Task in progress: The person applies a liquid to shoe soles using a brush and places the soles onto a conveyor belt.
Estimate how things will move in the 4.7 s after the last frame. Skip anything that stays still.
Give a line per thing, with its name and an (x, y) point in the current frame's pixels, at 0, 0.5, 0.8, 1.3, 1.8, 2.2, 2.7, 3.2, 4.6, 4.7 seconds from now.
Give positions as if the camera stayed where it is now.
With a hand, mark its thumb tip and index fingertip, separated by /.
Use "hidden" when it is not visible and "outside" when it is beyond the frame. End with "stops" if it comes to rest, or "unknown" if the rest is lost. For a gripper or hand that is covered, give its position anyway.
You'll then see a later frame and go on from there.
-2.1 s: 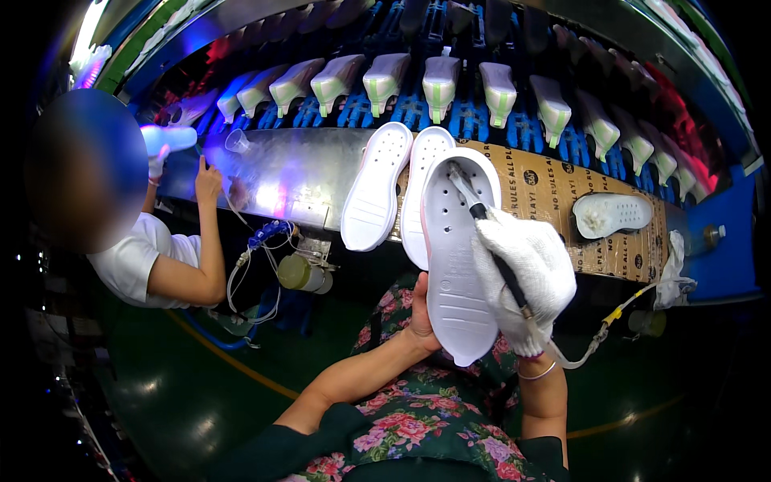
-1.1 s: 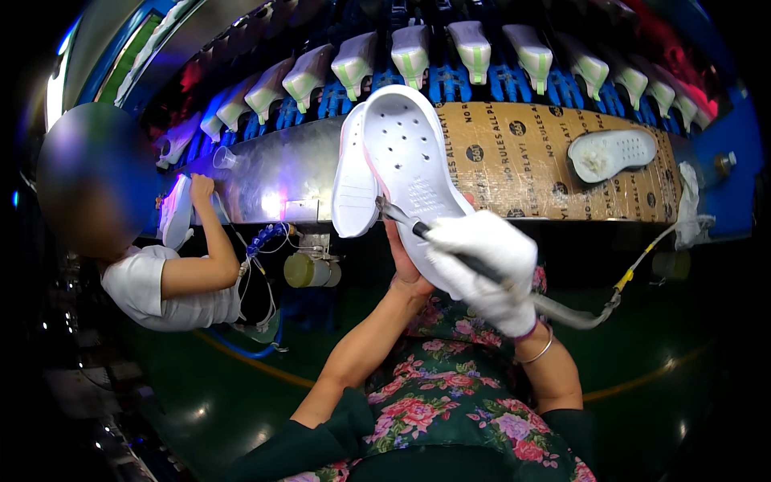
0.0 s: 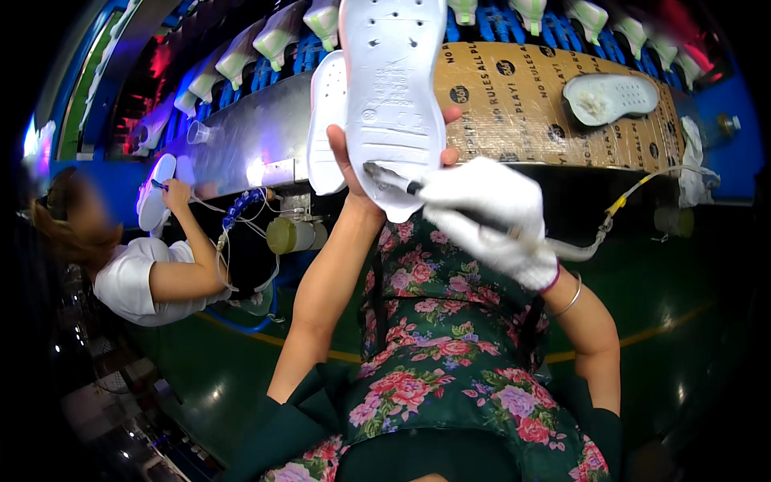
glue brush with black handle and hose: (416, 188) (408, 213) (424, 194) (458, 182) (513, 174) (542, 140) (507, 159) (552, 124) (440, 122) (414, 157)
white shoe sole with pink trim: (393, 96) (442, 82) (470, 84) (442, 109) (428, 75) hidden hidden hidden hidden hidden
white shoe sole with pink trim: hidden hidden hidden hidden hidden hidden hidden (169, 24) (440, 196) (439, 194)
left hand: (312, 129)/(419, 82) (330, 91)/(450, 81) (354, 74)/(459, 73) (375, 99)/(444, 96) (344, 112)/(443, 70) unknown
right hand: (435, 217)/(430, 199) (430, 246)/(410, 233) (447, 222)/(440, 203) (481, 186)/(475, 169) (535, 189)/(535, 167) (557, 147)/(557, 131) (523, 161)/(520, 150) (573, 129)/(565, 114) (458, 155)/(446, 134) (438, 194)/(421, 173)

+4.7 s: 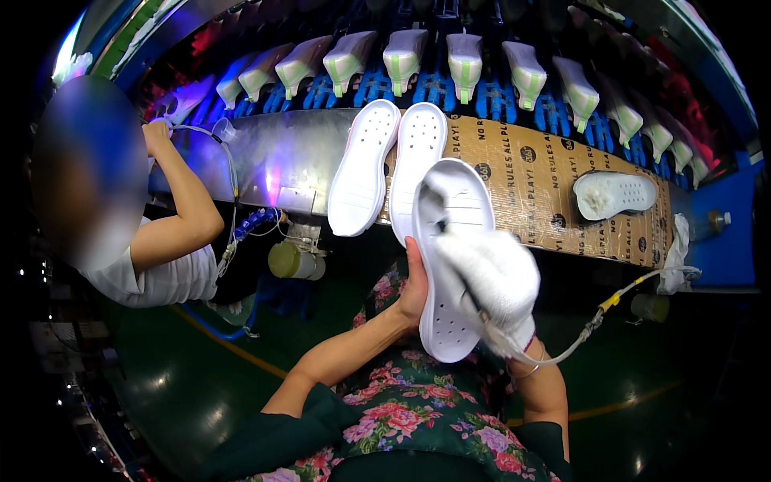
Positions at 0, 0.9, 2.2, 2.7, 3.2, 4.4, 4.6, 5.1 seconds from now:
glue brush with black handle and hose: (443, 227) (445, 237) (436, 255) (424, 263) (422, 286) (520, 232) (505, 212) (497, 218)
white shoe sole with pink trim: (451, 259) (409, 211) (411, 164) (457, 180) (477, 216) (476, 239) (477, 244) (470, 240)
left hand: (401, 231)/(467, 226) (345, 196)/(430, 178) (344, 140)/(446, 141) (393, 127)/(485, 171) (475, 168)/(485, 200) (419, 243)/(498, 238) (422, 248)/(489, 243) (429, 248)/(479, 243)
right hand: (455, 262)/(448, 243) (455, 268)/(458, 250) (444, 282)/(449, 265) (433, 289)/(429, 277) (439, 302)/(436, 289) (535, 251)/(545, 230) (517, 241)/(526, 220) (499, 248)/(511, 231)

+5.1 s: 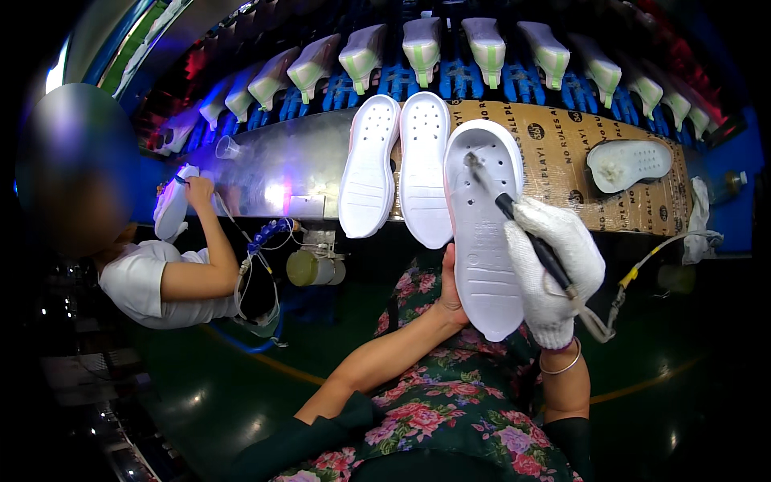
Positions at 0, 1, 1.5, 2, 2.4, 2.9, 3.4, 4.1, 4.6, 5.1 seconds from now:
glue brush with black handle and hose: (505, 204) (481, 228) (448, 275) (460, 261) (450, 283) (443, 303) (465, 277) (612, 232) (535, 221) (554, 208)
white shoe sole with pink trim: (484, 229) (444, 185) (441, 170) (468, 166) (510, 164) (519, 187) (496, 169) (513, 39) hidden hidden
left hand: (443, 242)/(495, 231) (390, 206)/(471, 176) (386, 193)/(472, 166) (388, 175)/(483, 155) (400, 159)/(510, 167) (434, 154)/(506, 175) (425, 152)/(494, 168) (348, 128)/(526, 29) outside outside
right hand: (511, 235)/(520, 216) (485, 263)/(489, 244) (467, 291)/(465, 277) (472, 287)/(471, 274) (464, 313)/(452, 303) (461, 321)/(455, 308) (484, 287)/(484, 268) (619, 243)/(623, 225) (548, 224)/(549, 213) (568, 215)/(570, 203)

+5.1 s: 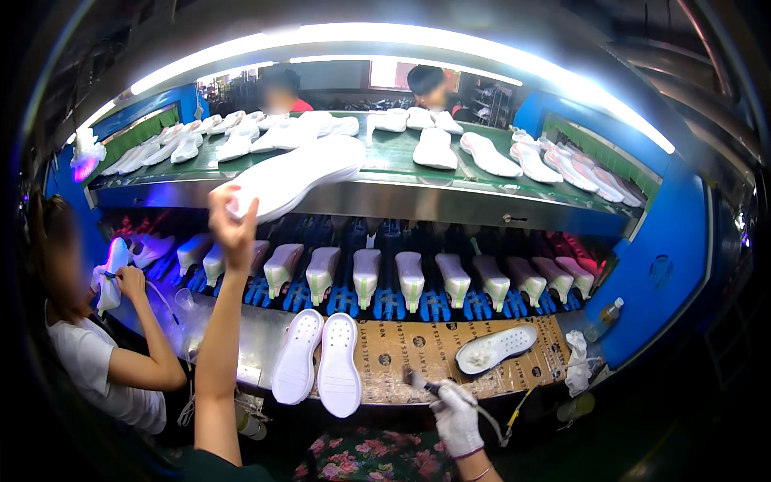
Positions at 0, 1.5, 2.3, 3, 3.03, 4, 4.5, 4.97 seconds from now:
glue brush with black handle and hose: (432, 388) (355, 403) (340, 422) (346, 417) (347, 413) (344, 423) (349, 432) (433, 391)
white shoe sole with pink trim: (293, 176) (368, 417) (331, 381) (318, 359) (319, 359) (368, 366) (381, 393) (375, 340)
left hand: (253, 200)/(242, 196) (336, 402)/(385, 402) (291, 372)/(362, 380) (276, 351)/(342, 346) (277, 350)/(344, 346) (339, 338)/(390, 373) (392, 365)/(395, 384) (361, 334)/(394, 336)
right hand: (444, 391)/(445, 383) (372, 414)/(367, 404) (356, 434)/(351, 422) (359, 430)/(359, 420) (359, 428)/(359, 417) (359, 445)/(348, 433) (364, 443)/(357, 433) (446, 390)/(444, 380)

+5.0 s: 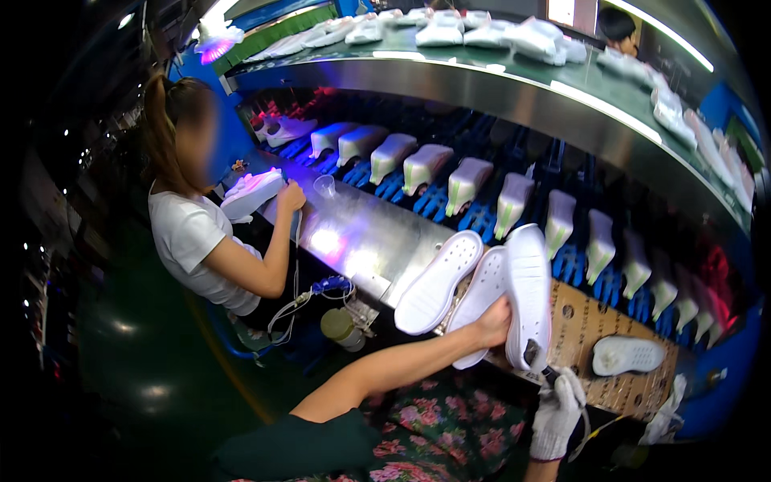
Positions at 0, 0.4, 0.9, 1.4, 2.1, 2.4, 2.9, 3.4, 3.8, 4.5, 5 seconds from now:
glue brush with black handle and hose: (551, 375) (538, 370) (524, 359) (506, 355) (497, 360) (485, 367) (480, 372) (470, 385) (456, 398) (510, 370) (575, 394)
white shoe sole with pink trim: (528, 296) (490, 378) (491, 363) (488, 362) (483, 329) (486, 316) (497, 306) (525, 314) (546, 332) (510, 330) (525, 301)
left hand: (511, 282)/(542, 297) (472, 359)/(506, 360) (449, 352)/(503, 361) (454, 356)/(502, 361) (448, 326)/(501, 327) (451, 313)/(511, 328) (455, 302)/(513, 305) (468, 292)/(535, 326) (490, 300)/(541, 337) (486, 302)/(521, 325) (448, 303)/(547, 298)
right hand: (562, 380)/(566, 369) (551, 376)/(553, 365) (524, 379)/(538, 364) (506, 375)/(520, 362) (493, 382)/(505, 368) (485, 389)/(496, 374) (477, 395)/(482, 384) (472, 409)/(480, 396) (458, 421)/(462, 408) (513, 384)/(523, 372) (573, 406)/(582, 392)

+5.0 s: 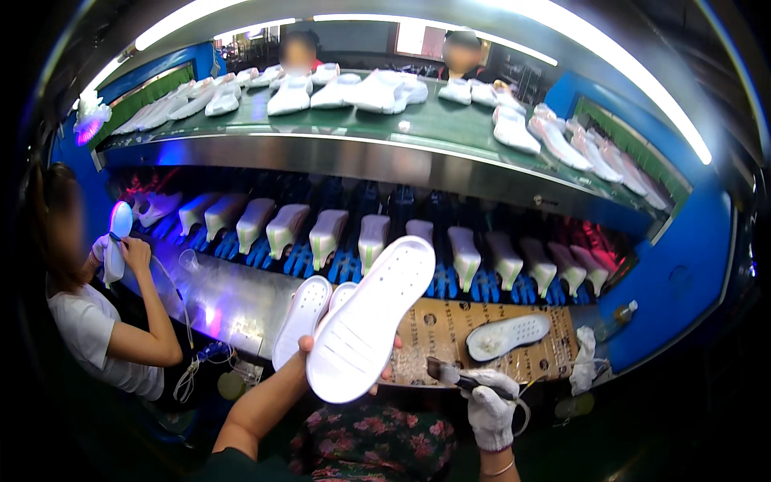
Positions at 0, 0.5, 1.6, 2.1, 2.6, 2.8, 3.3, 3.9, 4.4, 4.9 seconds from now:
glue brush with black handle and hose: (466, 382) (423, 379) (461, 343) (477, 320) (471, 337) (468, 352) (519, 344) (523, 328) (475, 310) (467, 311)
white shoe sole with pink trim: (370, 319) (468, 117) stops
left hand: (302, 337)/(395, 311) (456, 143)/(474, 150) (449, 149)/(422, 102) (409, 123)/(391, 109) (425, 113)/(410, 103) (434, 115)/(421, 106) (445, 113)/(433, 101) (364, 123)/(354, 88) (258, 139)/(245, 104) (300, 106)/(293, 78)
right hand: (470, 392)/(472, 378) (435, 382)/(435, 373) (468, 351)/(464, 343) (493, 324)/(484, 316) (485, 344)/(477, 336) (481, 363)/(475, 353) (530, 344)/(518, 337) (526, 325)/(516, 319) (493, 307)/(486, 305) (482, 307)/(475, 304)

